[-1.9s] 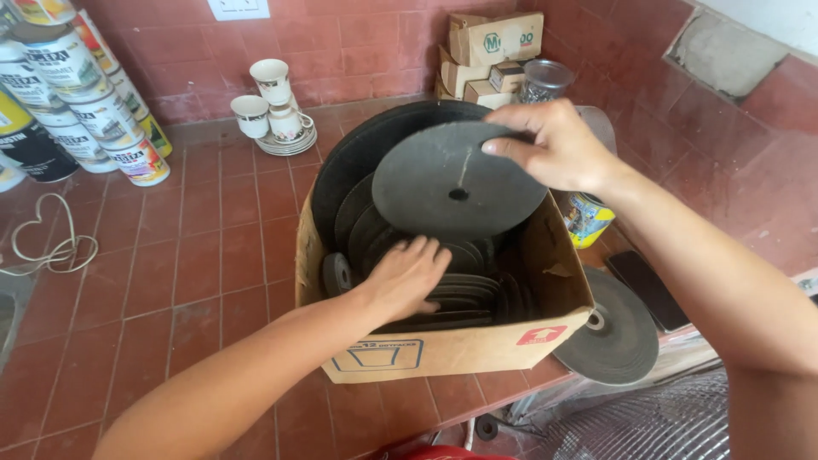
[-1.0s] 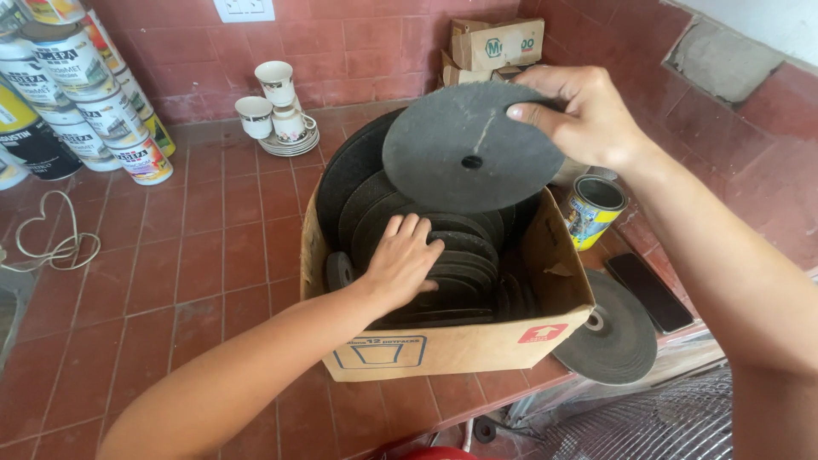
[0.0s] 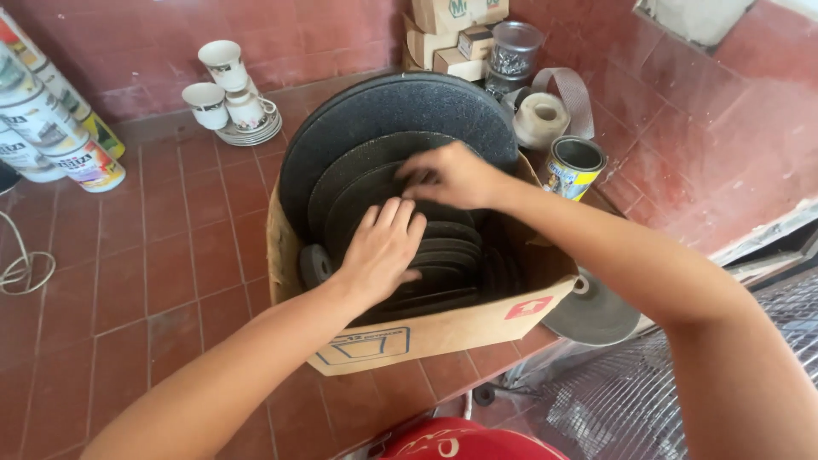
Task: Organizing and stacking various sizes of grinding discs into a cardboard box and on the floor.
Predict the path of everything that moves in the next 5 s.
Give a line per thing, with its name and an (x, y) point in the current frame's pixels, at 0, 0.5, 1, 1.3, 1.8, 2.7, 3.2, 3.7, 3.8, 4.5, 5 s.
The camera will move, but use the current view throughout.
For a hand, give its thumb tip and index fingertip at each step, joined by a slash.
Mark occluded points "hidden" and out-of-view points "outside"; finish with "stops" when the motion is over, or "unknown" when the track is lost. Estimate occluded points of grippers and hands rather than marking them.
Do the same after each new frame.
grinding disc with a metal hub: (585, 294) (585, 294) (582, 286) (584, 286) (611, 251) (586, 53) (432, 160) (396, 224) (397, 223) hidden hidden
left hand: (408, 275)/(418, 218) (409, 250)/(406, 181) (407, 247)/(402, 178) (408, 237)/(395, 182) (403, 233)/(392, 190) (405, 263)/(390, 199) (411, 295)/(408, 236) (415, 297)/(411, 241) (414, 296)/(411, 240) (411, 257)/(413, 181) (407, 265)/(404, 188)
right hand: (411, 194)/(400, 177) (679, 245)/(681, 235) (618, 323)/(622, 323) (630, 323)/(637, 321) (672, 295)/(692, 284) (699, 46)/(732, 13) (467, 111)/(460, 93) (410, 207)/(399, 200) (411, 209)/(404, 202) (441, 152)/(447, 149) (446, 199)/(450, 197)

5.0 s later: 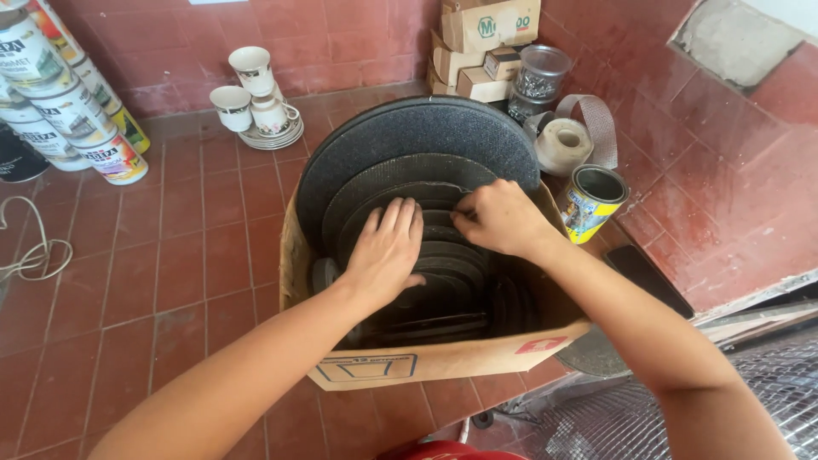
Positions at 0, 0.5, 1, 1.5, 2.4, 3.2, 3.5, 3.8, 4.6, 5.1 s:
gray grinding disc with a speckled rim: (593, 351) (593, 351) (593, 318) (593, 316) (594, 310) (619, 165) (551, 135) (538, 131) (532, 127) (499, 137)
left hand: (416, 282)/(419, 206) (412, 277)/(416, 205) (422, 271)/(415, 203) (420, 271)/(416, 203) (417, 271)/(416, 204) (477, 271)/(475, 209) (465, 234)/(475, 221) (461, 234)/(466, 225) (452, 231)/(456, 222) (418, 183)/(424, 167)
right hand: (461, 219)/(464, 217) (630, 200)/(626, 181) (630, 356)/(637, 362) (634, 347)/(632, 341) (569, 368)/(585, 322) (572, 275)/(586, 188) (528, 254)/(523, 167) (526, 250)/(518, 163) (527, 243)/(513, 166) (519, 223)/(495, 172)

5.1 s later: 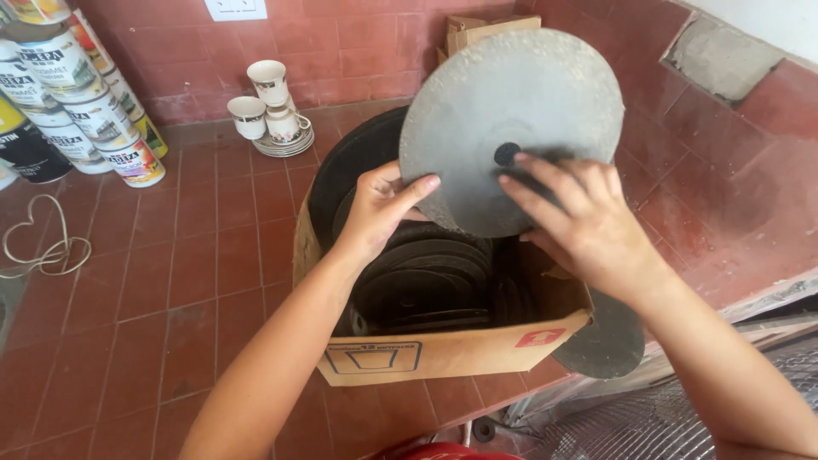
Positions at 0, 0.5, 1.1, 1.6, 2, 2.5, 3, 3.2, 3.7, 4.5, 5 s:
gray grinding disc with a speckled rim: (511, 137) (509, 127) (551, 119) (548, 115) (507, 153) (487, 140) (474, 171) (439, 219) (414, 234) stops
plain dark gray grinding disc: (601, 337) (601, 337) (601, 337) (601, 337) (601, 337) (601, 337) (601, 337) (601, 337) (601, 337) (591, 331) (641, 291)
left hand: (430, 185)/(436, 171) (430, 181)/(432, 165) (423, 261)/(417, 218) (429, 293)/(428, 245) (439, 306)/(426, 260) (452, 293)/(412, 251) (451, 295)/(430, 253) (450, 298)/(432, 253) (436, 316)/(446, 247) (436, 292)/(447, 223) (440, 318)/(439, 253)
right hand: (526, 224)/(504, 174) (597, 118)/(602, 84) (637, 105)/(649, 73) (632, 97)/(647, 65) (571, 126)/(577, 99) (548, 111)/(550, 82) (519, 135)/(520, 112) (466, 190)/(461, 172) (438, 225)/(432, 217) (633, 360)/(629, 367) (708, 325)/(720, 321)

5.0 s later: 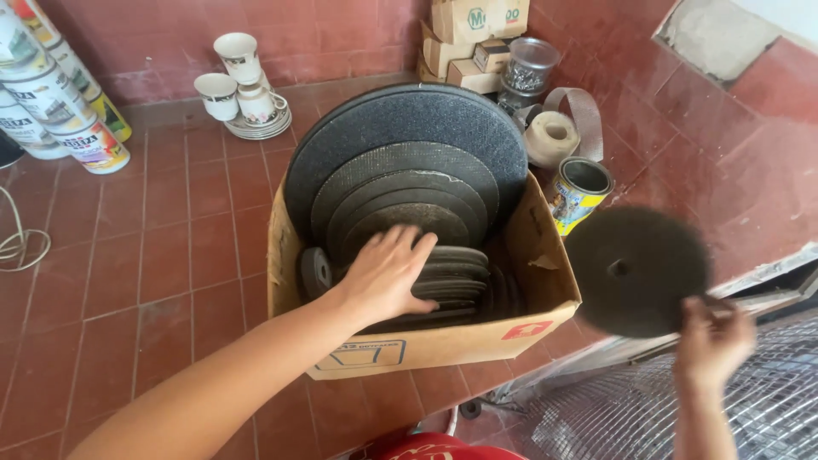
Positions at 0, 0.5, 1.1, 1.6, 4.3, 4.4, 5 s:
cardboard box of grinding discs: (419, 264) (419, 264) (419, 264) (419, 264) hidden (394, 237) (387, 125)
plain dark gray grinding disc: (631, 271) (633, 101) (429, 187) (390, 235) hidden hidden hidden
right hand: (697, 303)/(709, 299) (754, 136)/(775, 126) (484, 121)/(483, 119) (420, 213)/(411, 209) unknown

